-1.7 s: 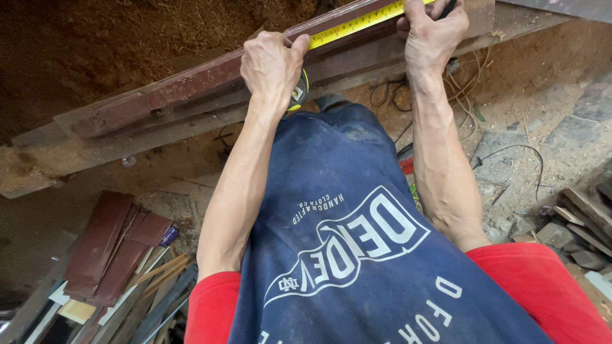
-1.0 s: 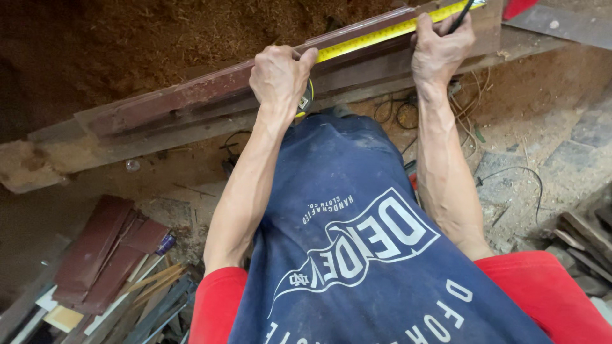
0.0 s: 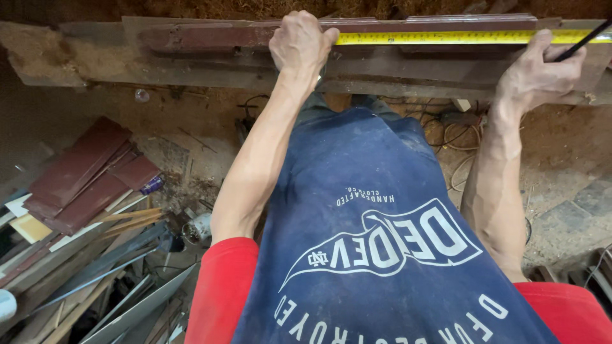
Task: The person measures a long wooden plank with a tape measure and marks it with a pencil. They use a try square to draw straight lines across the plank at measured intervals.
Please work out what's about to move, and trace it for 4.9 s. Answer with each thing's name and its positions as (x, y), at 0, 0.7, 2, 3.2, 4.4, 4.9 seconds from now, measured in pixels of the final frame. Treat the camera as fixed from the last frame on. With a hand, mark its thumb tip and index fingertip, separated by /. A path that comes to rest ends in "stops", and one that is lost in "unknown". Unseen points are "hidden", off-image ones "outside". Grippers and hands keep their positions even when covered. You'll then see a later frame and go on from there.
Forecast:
black and yellow tape measure: (316, 75) (318, 64) (204, 71) (323, 105) outside outside
black pencil: (583, 42) (357, 11) hidden hidden outside outside
left hand: (335, 30)/(310, 31) (327, 26)/(305, 23) (206, 26)/(191, 34) (353, 75)/(333, 65) (503, 54)/(530, 4) (545, 56)/(560, 36)
right hand: (550, 36)/(555, 45) (345, 27)/(353, 28) (437, 61)/(437, 61) (415, 65)/(415, 83) outside outside

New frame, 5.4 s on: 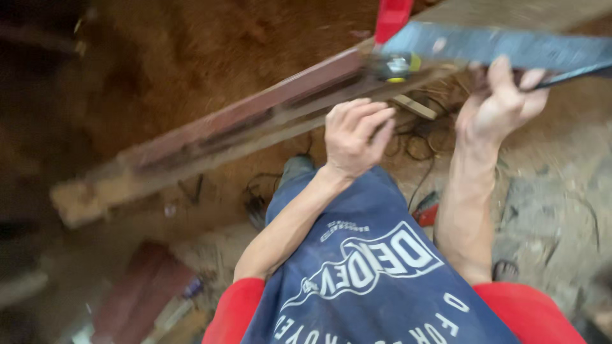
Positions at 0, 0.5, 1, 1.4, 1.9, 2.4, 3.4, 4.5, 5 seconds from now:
black pencil: (572, 75) (290, 132) (202, 171) (203, 167) (214, 169) (211, 172) (206, 175) (242, 169) (208, 183)
steel try square with red handle: (469, 45) (254, 170) (156, 233) (136, 221) (137, 206) (137, 207) (139, 207) (135, 210) (136, 211)
left hand: (390, 122)/(388, 112) (252, 185)/(241, 169) (160, 228)/(156, 220) (157, 205)/(153, 194) (160, 194)/(157, 184) (158, 190)/(159, 185) (163, 186)/(166, 184) (159, 190)/(163, 182) (160, 192)/(165, 184)
right hand: (500, 61)/(524, 78) (272, 159)/(288, 154) (182, 196)/(191, 183) (190, 185)/(196, 185) (195, 178)/(207, 184) (194, 178)/(198, 175) (188, 180)/(195, 178) (243, 168)/(241, 170) (190, 181)/(193, 177)

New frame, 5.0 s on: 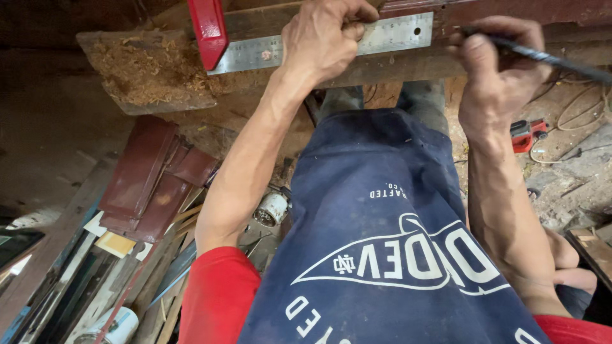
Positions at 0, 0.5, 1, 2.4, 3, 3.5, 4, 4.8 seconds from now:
black pencil: (537, 55) (586, 25) (472, 41) (439, 22) (440, 21) (533, 6) outside (494, 1)
steel try square with red handle: (304, 47) (301, 47) (295, 47) (292, 46) (290, 47) (299, 46) (293, 48) (289, 52)
left hand: (361, 26)/(375, 14) (359, 25)/(374, 13) (354, 26)/(367, 12) (353, 24)/(347, 16) (351, 25)/(346, 19) (356, 22)/(347, 3) (347, 24)/(335, 8) (341, 28)/(334, 11)
right hand: (481, 33)/(484, 27) outside (420, 28)/(421, 20) (386, 20)/(387, 18) (385, 17)/(387, 17) outside/(488, 7) (516, 23)/(474, 42) (438, 32)/(458, 52)

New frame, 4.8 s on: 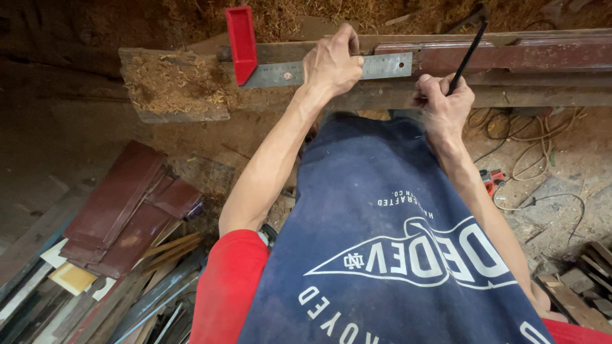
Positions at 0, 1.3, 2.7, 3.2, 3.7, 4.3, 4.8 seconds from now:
black pencil: (468, 57) (501, 47) outside outside outside outside (583, 82)
steel try square with red handle: (311, 73) (359, 86) (480, 89) (474, 90) (466, 93) (468, 93) (459, 93)
left hand: (355, 62)/(351, 48) (392, 74)/(385, 68) (527, 84)/(509, 77) (520, 85)/(498, 79) (514, 88)/(494, 82) (515, 87)/(495, 86) (511, 88)/(492, 89)
right hand: (427, 74)/(442, 91) (449, 70)/(454, 76) (605, 90)/(611, 84) (597, 96)/(604, 89) outside outside (609, 81)/(607, 87)

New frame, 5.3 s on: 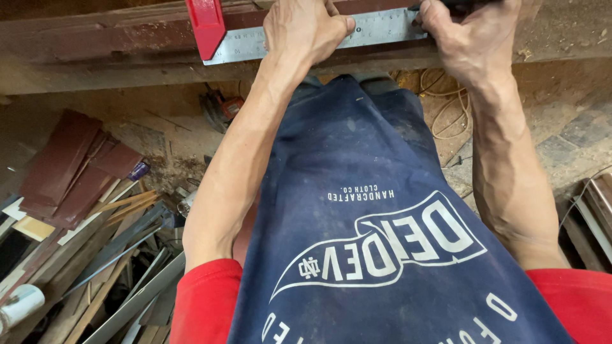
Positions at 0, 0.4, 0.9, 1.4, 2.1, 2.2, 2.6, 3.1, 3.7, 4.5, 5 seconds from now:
black pencil: (440, 5) (461, 3) outside outside outside outside outside (572, 12) (562, 20) (483, 9) (484, 2)

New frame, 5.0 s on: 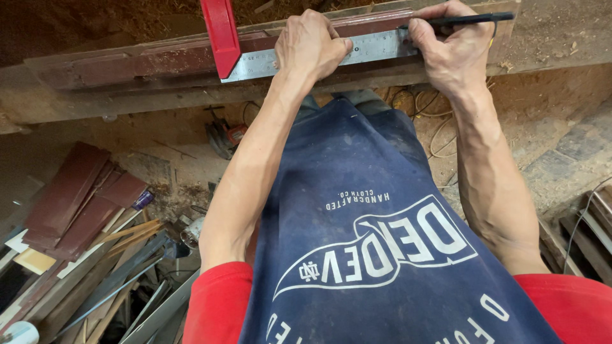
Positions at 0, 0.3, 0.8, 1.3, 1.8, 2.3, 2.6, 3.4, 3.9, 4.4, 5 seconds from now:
black pencil: (458, 20) (456, 21) (465, 53) (486, 40) (504, 46) (500, 55) (494, 48) (495, 36) (499, 39) (543, 47) (528, 31)
steel try square with red handle: (302, 57) (304, 58) (360, 24) outside (489, 1) (487, 20) (484, 19) (482, 9) (481, 10) (481, 5) (477, 6)
left hand: (345, 43)/(333, 44) (347, 44)/(335, 45) outside (457, 32)/outside (441, 56)/(483, 10) (447, 47)/outside (448, 53)/outside (443, 57)/(474, 9) (439, 57)/(476, 9) (433, 57)/(475, 7) (429, 55)/(467, 7)
right hand: (417, 25)/(418, 20) (418, 26)/(419, 22) (452, 57)/(439, 67) (441, 50)/(456, 65) (466, 41)/(475, 60) (462, 52)/(473, 68) (457, 45)/(468, 62) (462, 34)/(467, 54) (461, 36)/(466, 61) (525, 40)/(514, 43) (520, 17)/(521, 8)

